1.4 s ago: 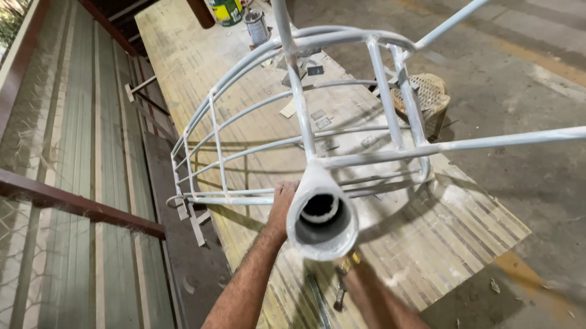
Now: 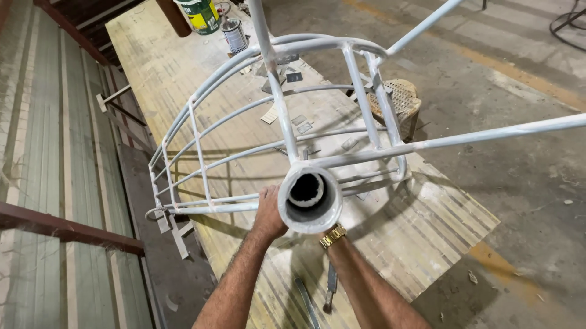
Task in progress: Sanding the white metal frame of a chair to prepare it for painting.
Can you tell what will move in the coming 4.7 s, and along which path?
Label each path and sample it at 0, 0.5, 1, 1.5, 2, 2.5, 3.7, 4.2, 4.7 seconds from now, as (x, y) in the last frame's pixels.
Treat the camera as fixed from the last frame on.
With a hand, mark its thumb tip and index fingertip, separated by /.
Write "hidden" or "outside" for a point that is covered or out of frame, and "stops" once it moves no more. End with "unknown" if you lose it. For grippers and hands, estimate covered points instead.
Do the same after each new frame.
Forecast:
thin grey sanding stick: (306, 155) (306, 192) (306, 162) (309, 160) (303, 190) (310, 183) hidden hidden (376, 220)
left hand: (294, 209)/(291, 186) (297, 208)/(296, 188) (294, 214)/(295, 193) (301, 218)/(297, 193) (296, 215)/(299, 191) (296, 215)/(299, 198) (307, 203)/(303, 181) (312, 175)/(304, 177) (306, 180)/(299, 180)
right hand: (317, 194)/(320, 190) (304, 201)/(309, 188) (302, 183)/(299, 183) (303, 194)/(297, 192) (301, 193)/(296, 193) (296, 205)/(296, 191) (335, 228)/(331, 229) unknown

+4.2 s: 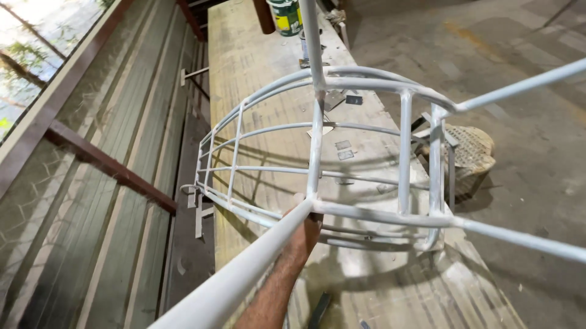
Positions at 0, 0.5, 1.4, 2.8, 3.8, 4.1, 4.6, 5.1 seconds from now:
thin grey sanding stick: hidden (381, 271) (342, 243) (319, 191) (318, 212) (312, 222) (315, 217) (317, 206)
left hand: (323, 205)/(316, 203) (319, 206)/(312, 204) (323, 193)/(315, 181) (282, 219)/(293, 236) (247, 231)/(250, 238) (271, 228)/(277, 239) (278, 236)/(283, 245) (283, 223)/(285, 239)

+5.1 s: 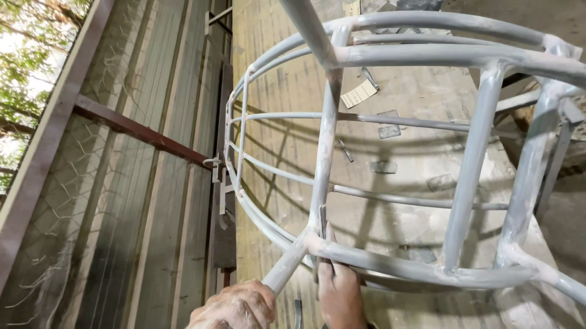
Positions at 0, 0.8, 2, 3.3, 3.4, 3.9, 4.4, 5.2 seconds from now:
thin grey sanding stick: (324, 228) (318, 225) (343, 274) (308, 222) (326, 228) (305, 224) (307, 221) (319, 235)
left hand: (237, 314)/(248, 320) (252, 300)/(259, 311) (317, 236)/(310, 217) (319, 236)/(314, 239) (333, 254)/(325, 250) (317, 233)/(315, 238) (317, 231)/(321, 235) (335, 250)/(326, 245)
right hand: (324, 258)/(318, 264) (323, 265)/(318, 263) (352, 304)/(344, 293) (341, 227)/(324, 219) (355, 236)/(337, 230) (347, 218)/(318, 213) (329, 232)/(317, 221) (339, 246)/(316, 231)

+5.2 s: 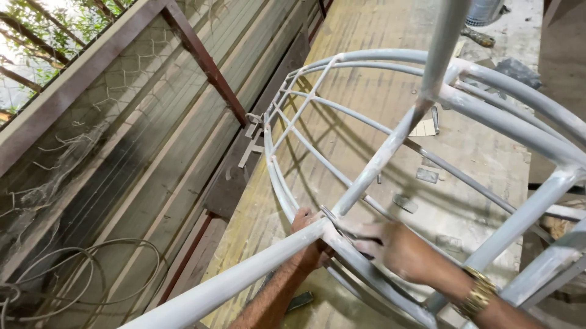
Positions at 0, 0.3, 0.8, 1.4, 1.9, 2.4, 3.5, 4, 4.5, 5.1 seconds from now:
thin grey sanding stick: (339, 225) (335, 218) (337, 223) (332, 209) (341, 215) (377, 204) (332, 243) (329, 224) (333, 266) (368, 220)
left hand: (337, 245)/(332, 237) (332, 225)/(330, 233) (336, 227)/(334, 234) (330, 228)/(333, 236) (325, 210)/(320, 213) (334, 240)/(328, 235) (326, 233)/(330, 233) (329, 238)/(331, 237) (321, 232)/(325, 233) (350, 222)/(368, 196)
right hand: (352, 242)/(337, 220) (349, 240)/(344, 228) (362, 235)/(352, 223) (352, 231)/(348, 231) (363, 231)/(343, 217) (405, 252)/(385, 239) (339, 260)/(336, 256) (338, 257)/(336, 250) (353, 288)/(349, 282) (391, 243)/(379, 258)

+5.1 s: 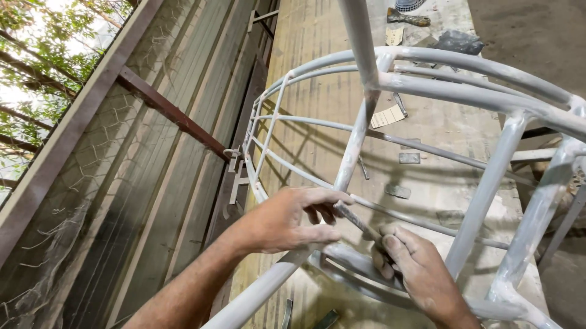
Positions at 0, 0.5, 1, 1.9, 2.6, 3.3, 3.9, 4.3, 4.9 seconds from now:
thin grey sanding stick: (357, 222) (332, 168) (319, 226) (335, 224) (333, 220) (334, 217) (336, 223) (324, 228) (336, 222)
left hand: (336, 230)/(348, 200) (335, 196)/(338, 203) (308, 231)/(316, 227) (327, 224)/(321, 221) (318, 217)/(310, 217) (320, 217)/(314, 214) (327, 221)/(318, 217) (322, 229)/(318, 227) (329, 218)/(326, 219)
right hand: (387, 238)/(381, 256) (371, 250)/(372, 230) (365, 287)/(379, 259) (365, 281)/(379, 259) (365, 279)/(379, 257) (366, 279)/(381, 255) (366, 279)/(380, 256) (365, 277)/(378, 255) (361, 277)/(374, 256)

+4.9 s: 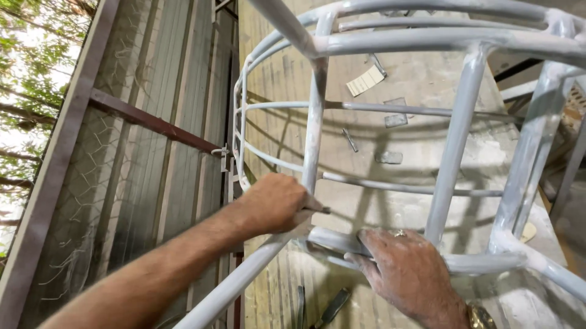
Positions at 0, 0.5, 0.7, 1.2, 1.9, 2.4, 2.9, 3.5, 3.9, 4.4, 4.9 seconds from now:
thin grey sanding stick: (319, 208) (319, 214) (305, 211) (323, 208) (321, 212) (302, 214) (321, 216) (304, 212) (307, 210) (319, 208) (293, 216)
left hand: (309, 206)/(309, 208) (302, 212)/(308, 213) (298, 213)/(304, 217) (305, 207)/(310, 212) (306, 212)/(317, 212) (295, 210)/(304, 211) (305, 210)/(312, 212) (291, 213)/(299, 214) (290, 211)/(300, 207) (298, 210)/(307, 209) (279, 210)/(291, 210)

